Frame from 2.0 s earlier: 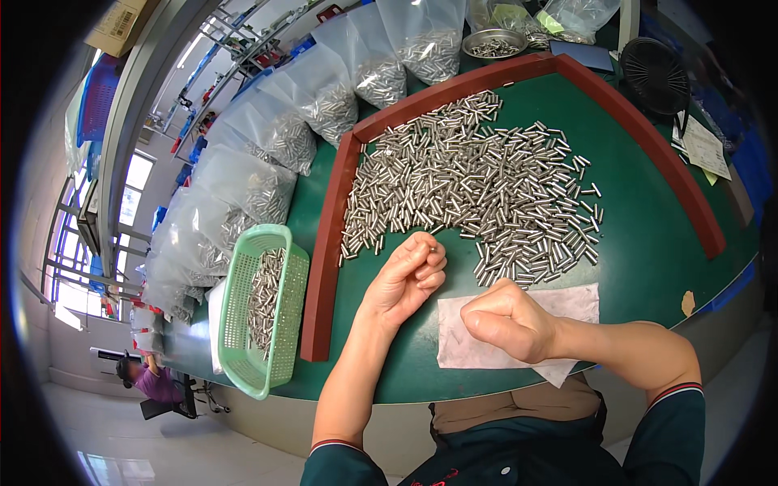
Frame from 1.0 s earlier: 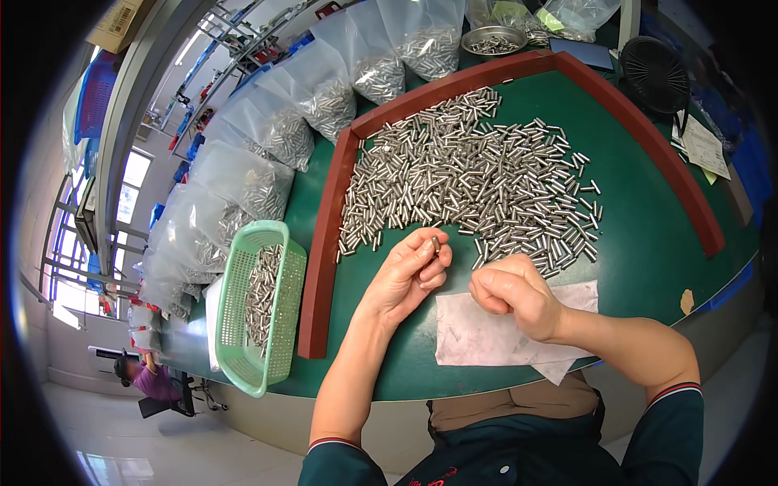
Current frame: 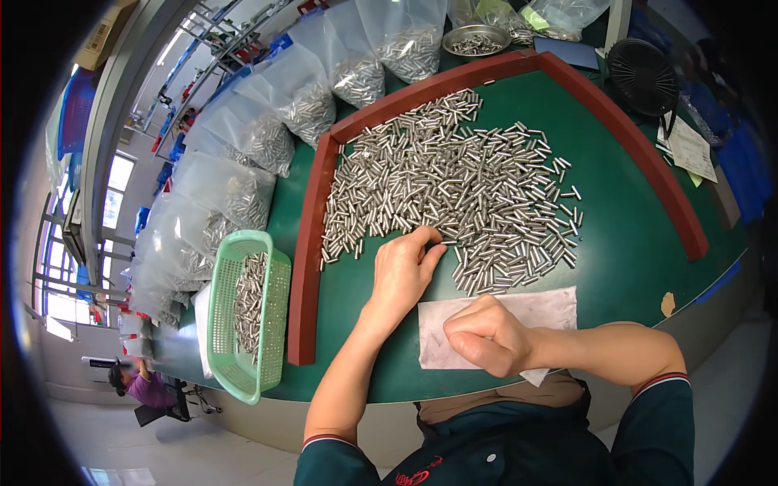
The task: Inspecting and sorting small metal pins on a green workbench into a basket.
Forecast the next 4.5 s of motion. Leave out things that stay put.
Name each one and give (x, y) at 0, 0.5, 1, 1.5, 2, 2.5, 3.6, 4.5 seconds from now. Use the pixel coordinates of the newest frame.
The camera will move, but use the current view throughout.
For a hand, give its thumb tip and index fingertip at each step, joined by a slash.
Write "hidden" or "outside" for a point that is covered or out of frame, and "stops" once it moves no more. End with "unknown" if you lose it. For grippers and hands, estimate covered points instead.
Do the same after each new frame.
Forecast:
small metal pin: (447, 243) (429, 253) (431, 252) (426, 254) hidden hidden hidden hidden
small metal pin: hidden hidden hidden hidden hidden hidden (425, 247) (408, 268)
left hand: (438, 251)/(430, 243) (420, 251)/(417, 253) (421, 247)/(432, 247) (421, 245)/(433, 248) (412, 238)/(423, 250) (446, 258)/(440, 258) (416, 239)/(432, 245) (399, 273)/(396, 266)
right hand: (455, 345)/(475, 349) (456, 340)/(473, 349) (456, 337)/(478, 342) (455, 332)/(479, 338) (456, 325)/(483, 332) stops

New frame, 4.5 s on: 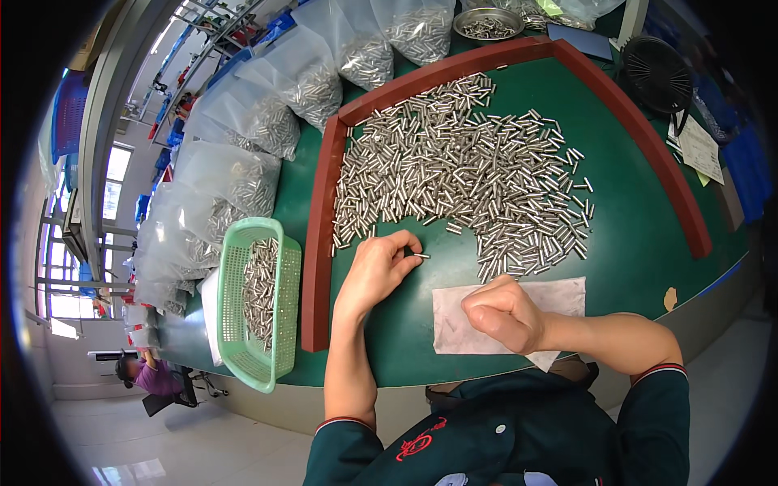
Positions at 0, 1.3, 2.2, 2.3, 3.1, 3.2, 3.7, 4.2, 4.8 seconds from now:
small metal pin: (422, 255) (453, 253) (476, 297) (476, 297) (474, 297) (474, 297) (464, 292) (451, 287) (435, 234)
left hand: (413, 260)/(410, 253) (443, 253)/(452, 255) (465, 303)/(461, 303) (465, 303)/(462, 301) (466, 303)/(460, 302) (466, 302)/(460, 303) (467, 304)/(460, 306) (445, 284)/(451, 283) (420, 228)/(439, 223)

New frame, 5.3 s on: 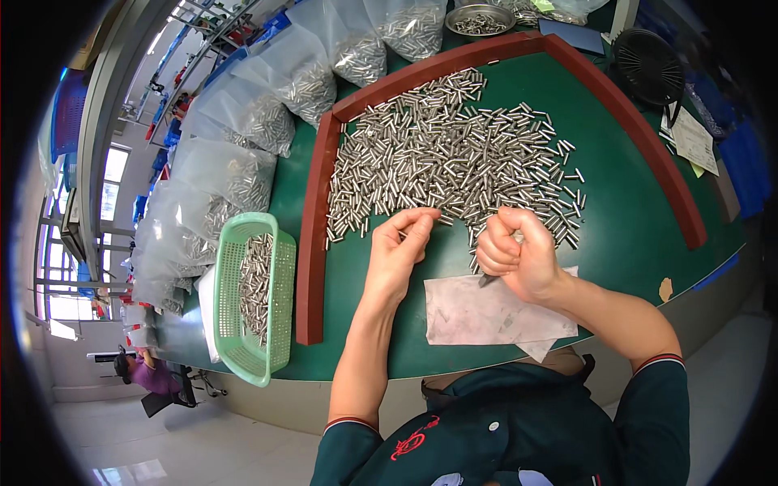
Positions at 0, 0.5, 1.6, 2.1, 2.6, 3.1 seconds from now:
small metal pin: hidden (410, 229) (428, 233) (427, 231) hidden hidden
left hand: (418, 216)/(433, 219) (391, 213)/(408, 220) (418, 231)/(424, 230) (419, 227)/(432, 230) (405, 218)/(424, 233) (438, 229)/(433, 225)

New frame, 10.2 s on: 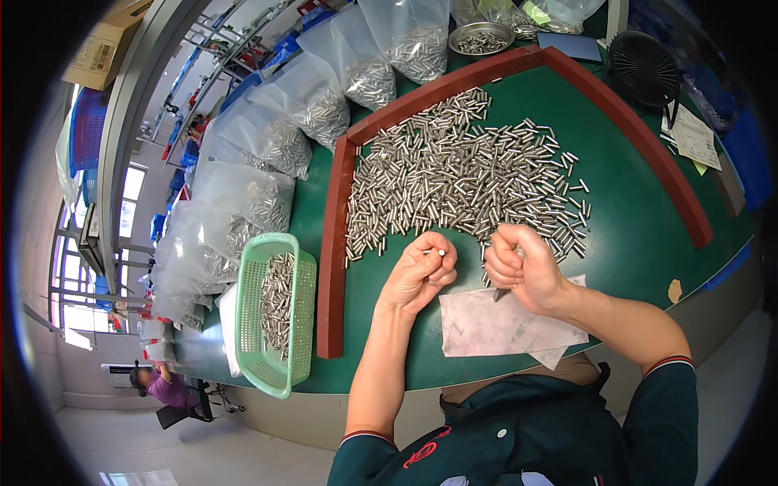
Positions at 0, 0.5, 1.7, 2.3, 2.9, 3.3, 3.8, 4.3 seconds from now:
dark gray metal hand tool: (501, 294) (501, 296) hidden hidden hidden (489, 303) stops
small metal pin: (440, 253) (444, 255) (476, 304) (475, 305) (447, 299) (427, 295) hidden hidden
left hand: (431, 252)/(439, 248) (433, 254)/(440, 251) (468, 311)/(465, 308) (469, 310)/(465, 308) (466, 306)/(461, 308) (417, 293)/(430, 296) (235, 307)/(241, 303) (370, 241)/(359, 254)

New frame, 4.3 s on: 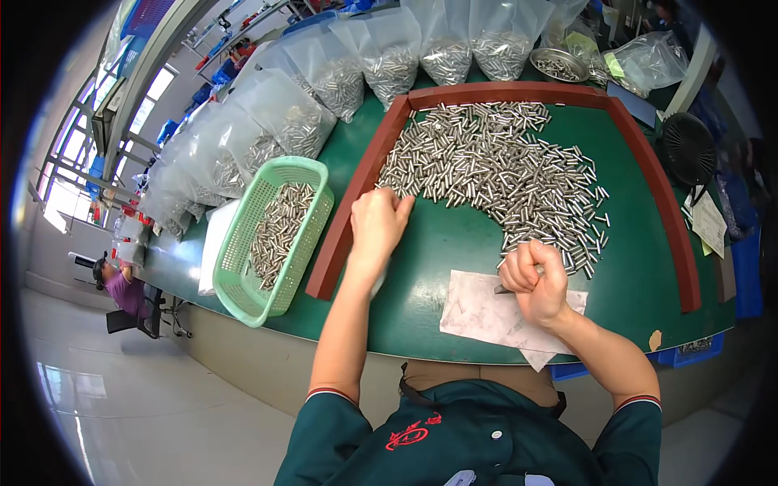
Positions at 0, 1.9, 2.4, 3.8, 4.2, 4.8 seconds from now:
small metal pin: hidden (444, 199) (439, 220) (483, 291) stops
left hand: (403, 199)/(387, 208) (440, 204)/(446, 201) (428, 214)/(445, 225) (473, 293)/(469, 290) stops

